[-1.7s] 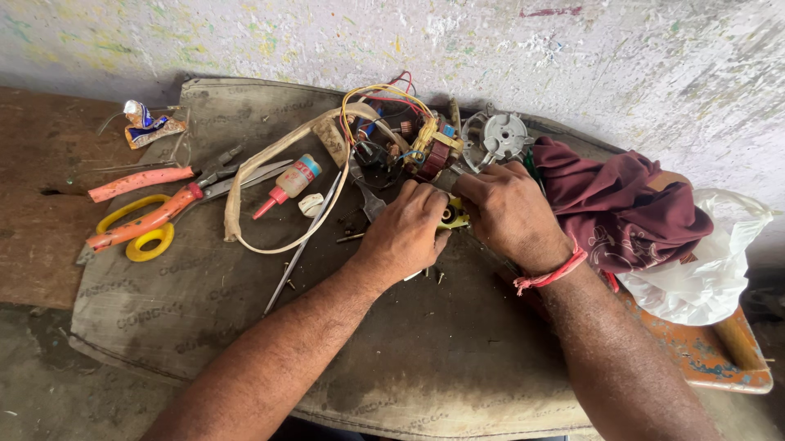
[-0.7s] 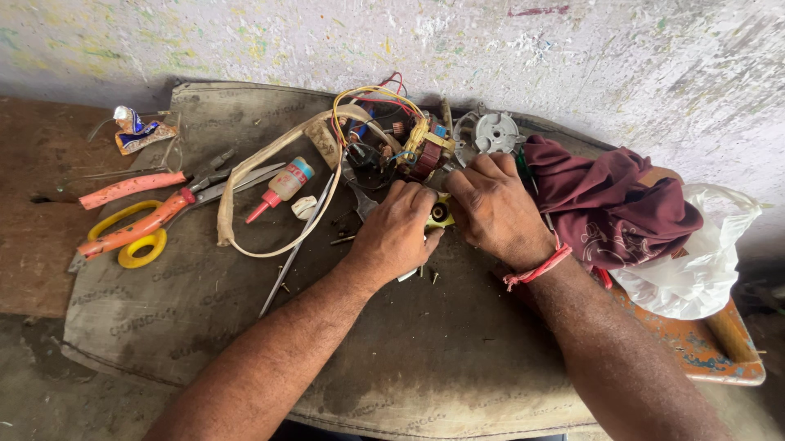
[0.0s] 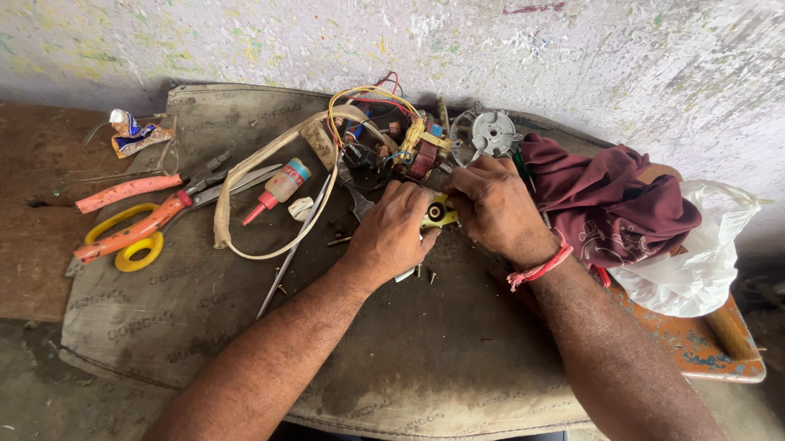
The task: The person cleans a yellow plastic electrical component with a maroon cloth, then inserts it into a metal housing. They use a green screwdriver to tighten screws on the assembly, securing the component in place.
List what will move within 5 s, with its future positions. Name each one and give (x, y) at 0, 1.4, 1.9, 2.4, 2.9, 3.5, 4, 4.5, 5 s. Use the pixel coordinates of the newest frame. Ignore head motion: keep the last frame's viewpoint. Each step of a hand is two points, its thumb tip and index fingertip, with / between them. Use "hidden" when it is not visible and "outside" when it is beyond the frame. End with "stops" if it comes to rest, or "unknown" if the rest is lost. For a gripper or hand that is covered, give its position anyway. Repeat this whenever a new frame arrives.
right hand: (456, 204)/(452, 193) (454, 204)/(450, 191) (453, 205)/(451, 192) (479, 183)/(483, 162) (488, 239)/(481, 223) (480, 243)/(478, 237) (480, 202)/(471, 196) (466, 214)/(457, 202) (458, 236)/(441, 216)

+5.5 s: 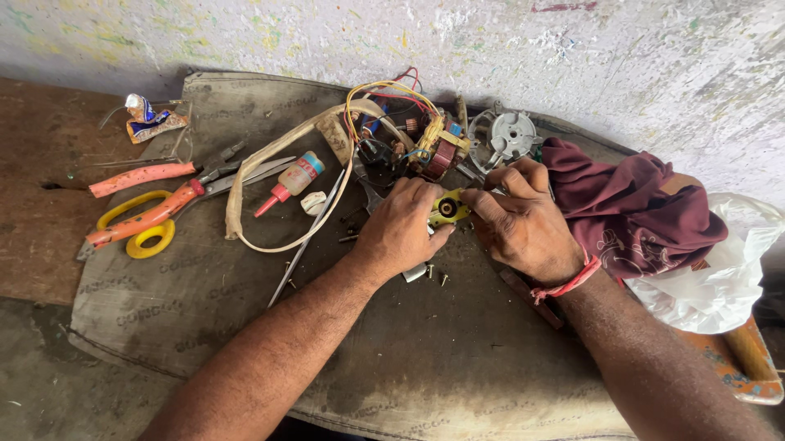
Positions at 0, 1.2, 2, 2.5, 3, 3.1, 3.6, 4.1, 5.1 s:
left hand: (449, 231)/(439, 195) (446, 231)/(436, 195) (450, 231)/(441, 195) (449, 231)/(445, 195) (452, 230)/(445, 195) (451, 230)/(444, 194) (450, 230)/(444, 196) (450, 230)/(444, 195) (448, 232)/(442, 179)
right hand: (477, 218)/(464, 192) (475, 225)/(467, 206) (474, 223)/(473, 206) (473, 220)/(476, 201) (475, 227)/(475, 203) (475, 221)/(475, 202) (474, 223)/(475, 204) (470, 224)/(472, 203) (502, 206)/(509, 170)

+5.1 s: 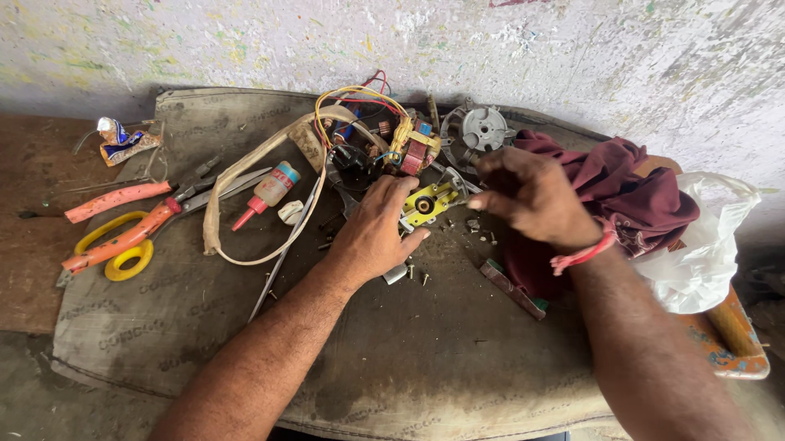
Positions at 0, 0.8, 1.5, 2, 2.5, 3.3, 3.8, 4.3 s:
right hand: (475, 204)/(479, 168) (460, 238)/(456, 228) (447, 236)/(437, 221) (440, 235)/(432, 220) (437, 233)/(438, 219) (432, 232)/(440, 222) (435, 237)/(440, 224) (436, 239)/(439, 226)

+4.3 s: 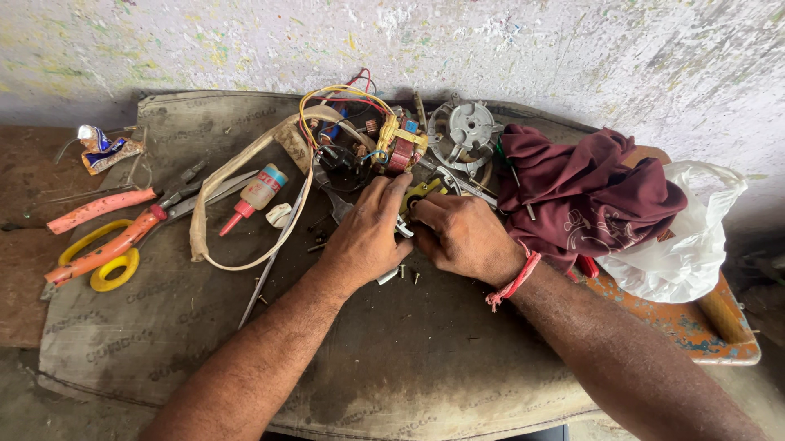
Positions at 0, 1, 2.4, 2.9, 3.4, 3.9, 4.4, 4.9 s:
left hand: (409, 245)/(407, 175) (413, 246)/(409, 175) (419, 248)/(407, 175) (421, 250)/(409, 182) (419, 248)/(409, 183) (416, 247)/(412, 184) (421, 252)/(412, 201) (423, 249)/(411, 200)

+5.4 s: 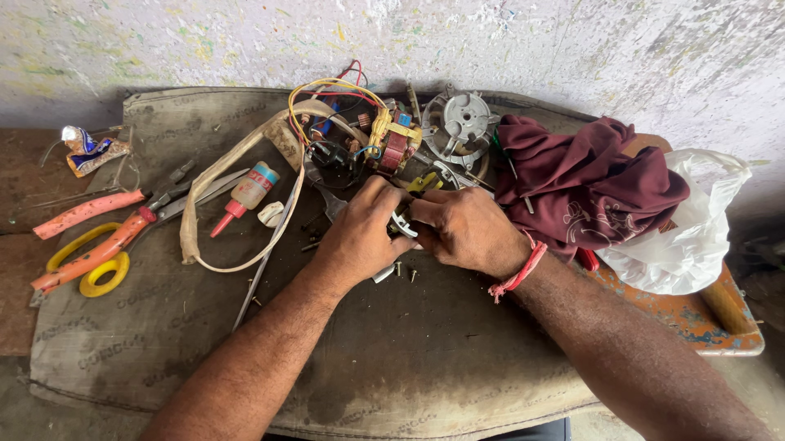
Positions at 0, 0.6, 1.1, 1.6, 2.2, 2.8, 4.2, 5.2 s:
green-handled screwdriver: (509, 158) (499, 132) (502, 141) (556, 140) (520, 151) (461, 176) (451, 183) (454, 205)
right hand: (418, 240)/(426, 223) (495, 152)/(499, 142) (515, 154)/(521, 145) (562, 146)/(570, 120) (493, 161)/(452, 179) (431, 210)/(435, 194) (426, 214)/(429, 200) (427, 228)/(431, 215)

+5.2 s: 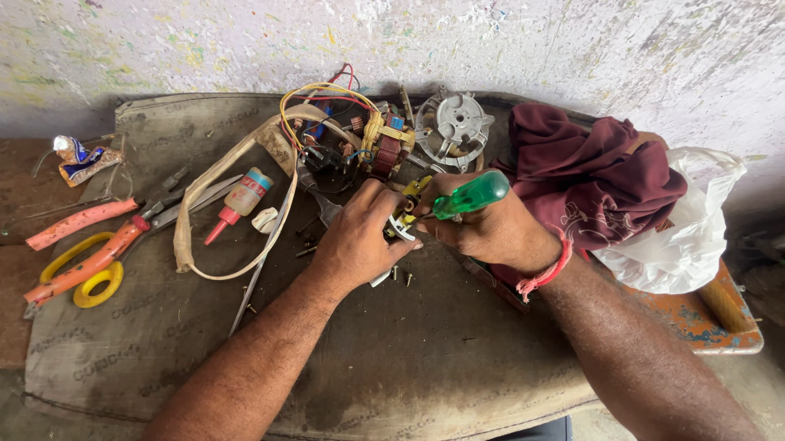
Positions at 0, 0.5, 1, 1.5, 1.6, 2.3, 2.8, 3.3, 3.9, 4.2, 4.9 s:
green-handled screwdriver: (446, 207) (456, 206) (454, 207) (450, 200) (445, 198) (588, 97) (578, 123) (569, 147) stops
left hand: (416, 247)/(403, 200) (420, 247)/(402, 202) (419, 247)/(401, 204) (420, 244)/(398, 203) (419, 247)/(398, 203) (416, 243)/(400, 202) (414, 241)/(397, 189) (413, 240)/(395, 187) (412, 241)/(395, 186) (411, 244)/(400, 184) (412, 242)/(404, 186)
right hand: (421, 231)/(425, 217) (421, 228)/(436, 214) (404, 224)/(435, 210) (421, 227)/(418, 220) (414, 225)/(415, 217) (552, 120)/(573, 99) (519, 160)/(525, 156) (468, 226)/(462, 215) (499, 187)/(494, 183) (484, 169)/(478, 163) (416, 215)/(409, 205)

